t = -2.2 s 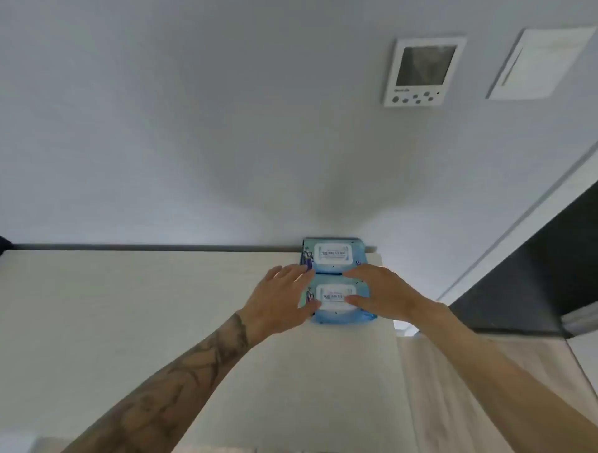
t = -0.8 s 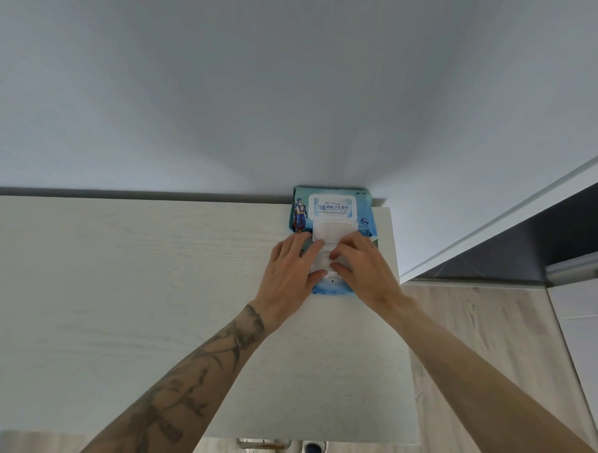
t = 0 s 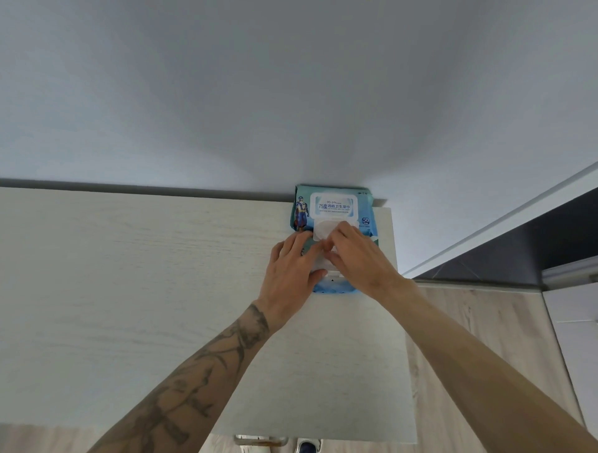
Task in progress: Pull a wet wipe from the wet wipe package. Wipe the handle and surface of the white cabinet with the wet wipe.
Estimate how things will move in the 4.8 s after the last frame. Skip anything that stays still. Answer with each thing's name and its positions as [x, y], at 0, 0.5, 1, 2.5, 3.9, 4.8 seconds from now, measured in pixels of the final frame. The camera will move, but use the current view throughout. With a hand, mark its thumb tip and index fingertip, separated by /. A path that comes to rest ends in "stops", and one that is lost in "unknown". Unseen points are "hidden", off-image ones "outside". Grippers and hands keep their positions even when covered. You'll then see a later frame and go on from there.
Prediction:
white wet wipe: hidden hidden [331, 257] [391, 282] outside outside
left hand: [325, 268]/[322, 237] [324, 268]/[319, 235] [325, 268]/[318, 235] [331, 267]/[326, 256] [198, 428]/[200, 392] [194, 412]/[195, 397]
right hand: [325, 252]/[329, 246] [330, 253]/[336, 248] [339, 252]/[336, 254] [406, 253]/[400, 248] outside outside/[278, 444]

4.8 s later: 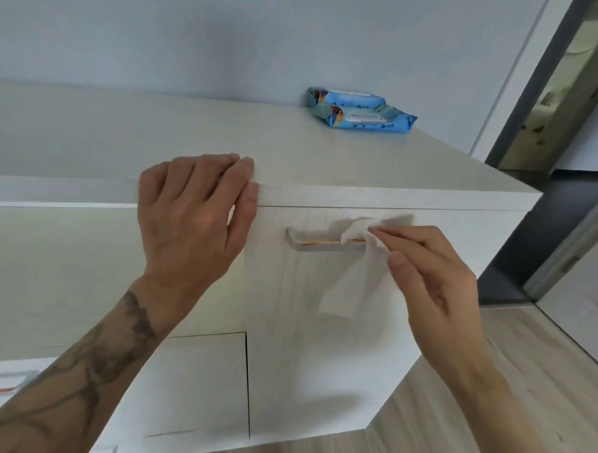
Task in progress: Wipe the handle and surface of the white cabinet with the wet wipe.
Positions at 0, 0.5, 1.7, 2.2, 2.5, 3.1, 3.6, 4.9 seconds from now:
white wet wipe: [358, 264] [352, 261] [353, 250] [334, 248] [346, 269] [328, 252] [304, 248] [285, 263]
left hand: [239, 177]/[239, 162] [233, 189]/[230, 146] [238, 187]/[233, 154] [240, 187]/[233, 155] [239, 188]/[233, 156] stops
right hand: [395, 246]/[370, 235] [365, 254]/[362, 243] [372, 252]/[371, 242] [350, 251]/[347, 244] [363, 241]/[358, 227] [343, 253]/[340, 242] [315, 249]/[314, 240] [295, 237]/[289, 242]

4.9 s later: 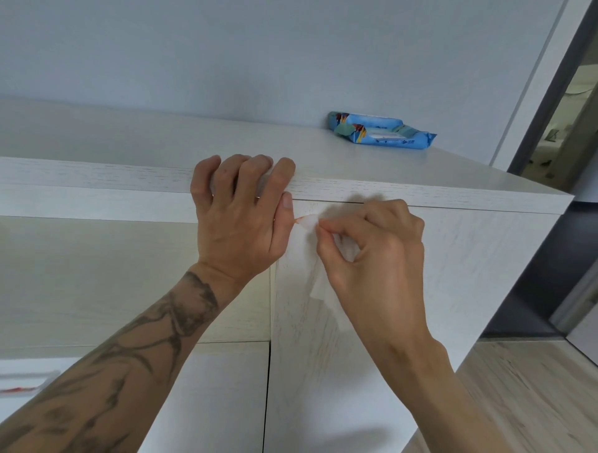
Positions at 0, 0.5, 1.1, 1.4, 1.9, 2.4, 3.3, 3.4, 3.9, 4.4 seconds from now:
white wet wipe: [320, 257] [347, 258] [320, 253] [299, 258] [288, 265] [325, 265] [318, 261] [349, 267] [419, 258] [404, 250]
right hand: [330, 231]/[324, 235] [358, 241]/[354, 230] [346, 248]/[352, 228] [326, 233]/[322, 227] [310, 233]/[306, 239] [361, 242]/[346, 231] [343, 239]/[337, 234] [377, 244]/[372, 235] [440, 247]/[434, 231] [416, 246]/[419, 227]

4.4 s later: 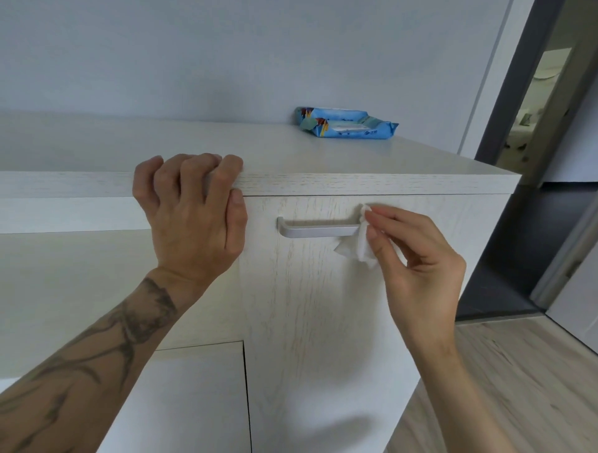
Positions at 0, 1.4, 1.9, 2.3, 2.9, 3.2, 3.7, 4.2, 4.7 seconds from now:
white wet wipe: [360, 239] [18, 395] outside outside outside outside outside outside outside
left hand: [223, 179]/[218, 156] outside outside outside outside outside outside stops
right hand: [372, 234]/[372, 215] [35, 379]/[25, 372] outside outside outside outside outside outside outside

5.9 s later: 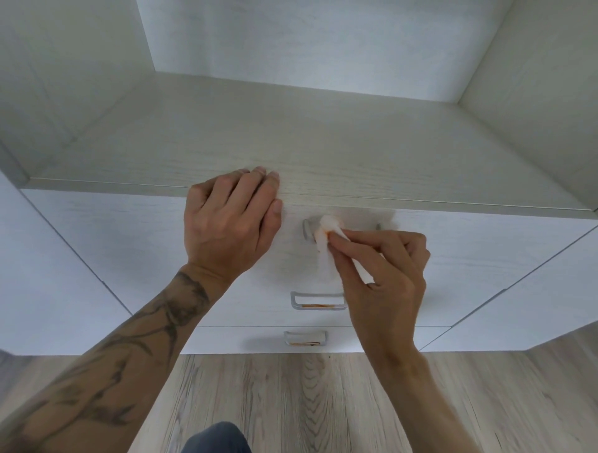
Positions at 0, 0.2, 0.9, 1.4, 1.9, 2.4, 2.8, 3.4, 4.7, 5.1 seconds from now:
white wet wipe: [326, 238] [300, 235] [304, 229] [297, 227] [341, 237] [298, 222] [296, 223] [353, 233] [311, 230] [356, 235]
right hand: [334, 244]/[335, 235] [312, 235]/[314, 227] [311, 228]/[313, 239] [307, 225]/[309, 235] [348, 246]/[351, 241] [306, 229]/[305, 225] [309, 229]/[306, 226] [366, 247]/[366, 239] [317, 248]/[318, 239] [365, 251]/[366, 241]

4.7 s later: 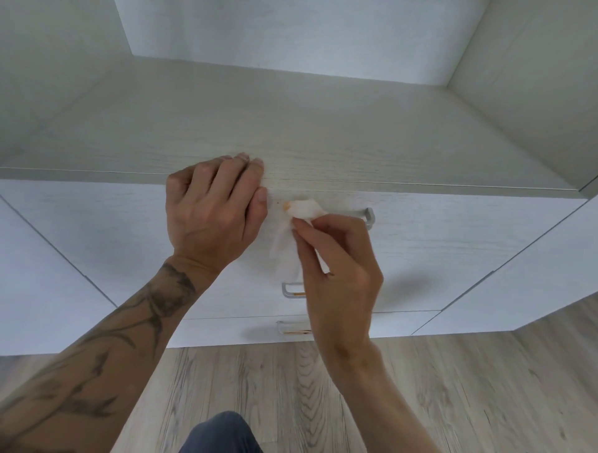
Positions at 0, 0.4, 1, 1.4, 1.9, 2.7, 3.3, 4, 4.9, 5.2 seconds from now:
white wet wipe: [298, 216] [345, 220] [364, 288] [329, 299] [323, 291] [326, 290] [310, 292] [296, 289] [287, 277] [289, 277]
left hand: [251, 180]/[247, 158] [252, 179]/[248, 158] [234, 213]/[232, 173] [235, 256]/[236, 231] [241, 258]/[239, 229] [243, 260]/[240, 232] [242, 261]/[239, 232] [243, 260]/[241, 232] [238, 311]/[232, 266] [242, 315]/[229, 269]
right hand: [305, 233]/[306, 224] [354, 235]/[355, 225] [374, 282]/[371, 276] [336, 299]/[332, 286] [328, 296]/[328, 290] [327, 296]/[328, 290] [312, 297]/[313, 293] [298, 297]/[301, 294] [284, 286]/[286, 292] [284, 287]/[285, 290]

